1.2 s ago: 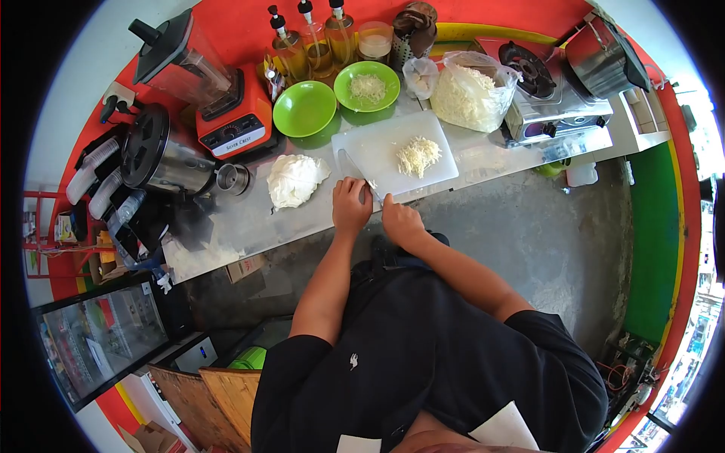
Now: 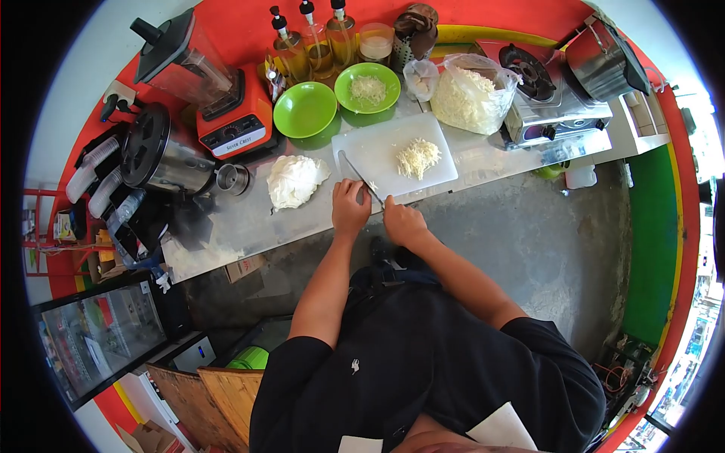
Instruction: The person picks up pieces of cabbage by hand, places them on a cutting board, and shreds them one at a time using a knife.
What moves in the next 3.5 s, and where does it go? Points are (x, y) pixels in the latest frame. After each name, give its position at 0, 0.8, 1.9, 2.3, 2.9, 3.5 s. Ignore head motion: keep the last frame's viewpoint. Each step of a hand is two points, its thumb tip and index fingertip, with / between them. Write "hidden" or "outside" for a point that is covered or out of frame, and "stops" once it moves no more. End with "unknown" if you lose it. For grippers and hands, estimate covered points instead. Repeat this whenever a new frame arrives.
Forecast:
kitchen knife: (366, 183) (364, 184) (358, 192) (387, 181) (388, 185) (395, 193)
left hand: (365, 190)/(364, 185) (363, 191)/(362, 188) (344, 181)/(344, 180) (348, 184)/(347, 184) (347, 187)/(344, 185) (344, 193)/(344, 191)
right hand: (389, 215)/(394, 209) (388, 217)/(391, 209) (374, 224)/(383, 217) (401, 213)/(410, 207) (403, 216)/(411, 210) (420, 216)/(423, 206)

